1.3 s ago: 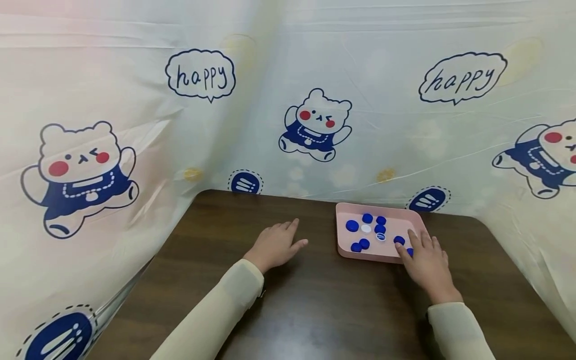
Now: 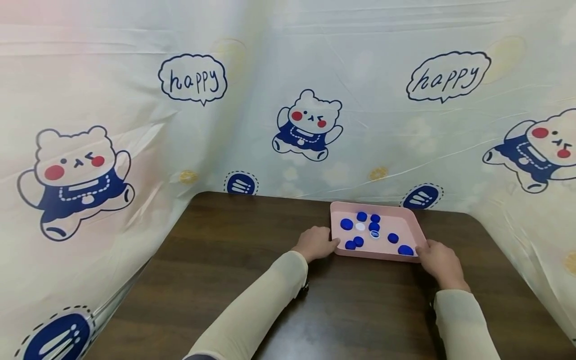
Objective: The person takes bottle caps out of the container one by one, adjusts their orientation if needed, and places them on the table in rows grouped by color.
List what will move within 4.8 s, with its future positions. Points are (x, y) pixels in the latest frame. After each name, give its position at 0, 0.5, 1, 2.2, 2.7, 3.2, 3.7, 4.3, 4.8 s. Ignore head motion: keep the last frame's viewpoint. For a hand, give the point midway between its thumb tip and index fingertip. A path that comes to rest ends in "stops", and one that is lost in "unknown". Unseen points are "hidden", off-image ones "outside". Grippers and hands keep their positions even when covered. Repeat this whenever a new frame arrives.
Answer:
pink plastic tray: (377, 232) (378, 232) (374, 235) (360, 241) (354, 241) (344, 243) (333, 245) (329, 248) (329, 248)
large blue bottle cap: (405, 250) (406, 250) (401, 254) (388, 261) (383, 263) (373, 264) (363, 266) (358, 269) (358, 270)
large blue bottle cap: (347, 224) (346, 225) (342, 226) (329, 231) (324, 232) (314, 235) (304, 236) (300, 239) (299, 239)
left hand: (327, 244) (326, 237) (320, 237) (305, 248) (298, 250) (288, 251) (278, 253) (272, 256) (273, 253)
right hand: (418, 246) (421, 249) (416, 251) (402, 256) (395, 257) (384, 259) (374, 259) (369, 261) (369, 262)

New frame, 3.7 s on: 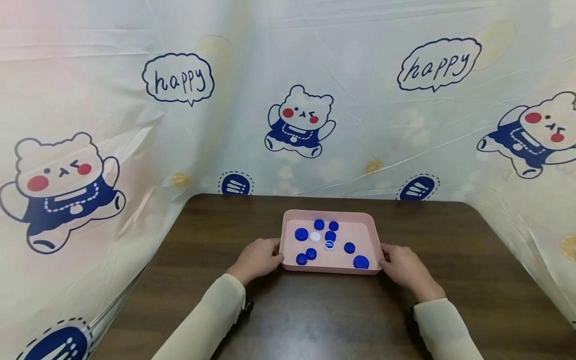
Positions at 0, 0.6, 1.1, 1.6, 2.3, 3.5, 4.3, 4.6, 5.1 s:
left hand: (274, 252) (268, 256) (270, 253) (270, 255) (272, 231) stops

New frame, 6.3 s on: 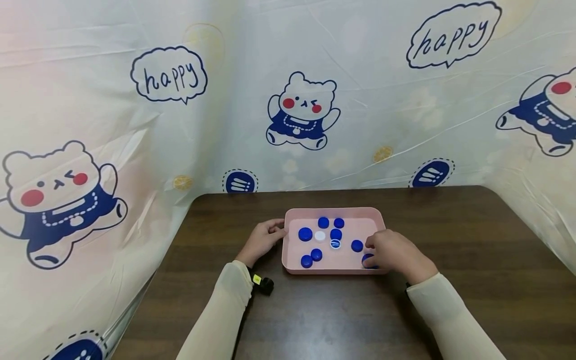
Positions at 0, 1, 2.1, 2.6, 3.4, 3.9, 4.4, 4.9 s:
large blue bottle cap: (368, 260) (369, 260) (372, 248) (369, 243) (381, 228) (372, 231) (347, 244) (330, 259)
right hand: (356, 257) (359, 261) (359, 255) (355, 246) (369, 228) (359, 232) (334, 247) (317, 260)

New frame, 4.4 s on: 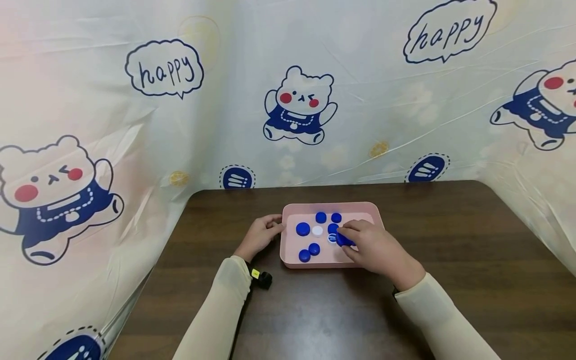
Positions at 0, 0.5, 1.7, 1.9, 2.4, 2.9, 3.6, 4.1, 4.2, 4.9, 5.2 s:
large blue bottle cap: (345, 239) (328, 253) (291, 283) (288, 285) (279, 289) stops
right hand: (332, 241) (315, 255) (280, 285) (277, 286) (268, 291) (267, 292) (267, 293) (266, 293) (266, 292) (270, 273) (276, 259)

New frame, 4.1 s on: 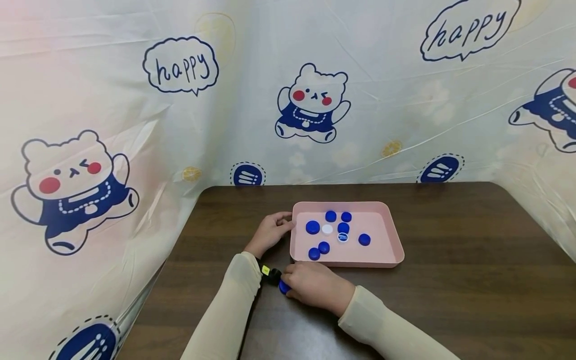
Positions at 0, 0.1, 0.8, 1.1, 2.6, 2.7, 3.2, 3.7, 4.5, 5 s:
right hand: (276, 290) (277, 289) (281, 270) (286, 256) (299, 231) (300, 233) (301, 233) (301, 230) (306, 233) (308, 239)

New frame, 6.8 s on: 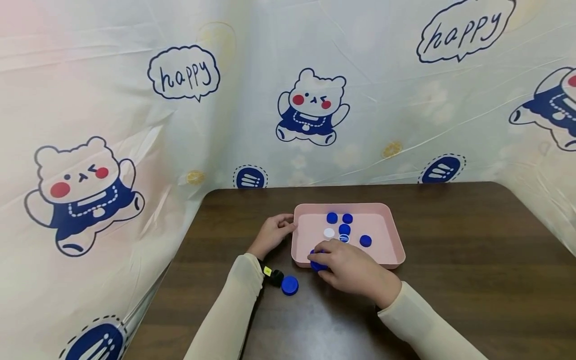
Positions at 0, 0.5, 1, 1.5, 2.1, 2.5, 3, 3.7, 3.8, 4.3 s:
large blue bottle cap: (319, 265) (314, 273) (309, 279) (307, 283) stops
right hand: (305, 268) (301, 274) (297, 281) (296, 283) (295, 286) (296, 286) (295, 287) (294, 289) (294, 289) (295, 278)

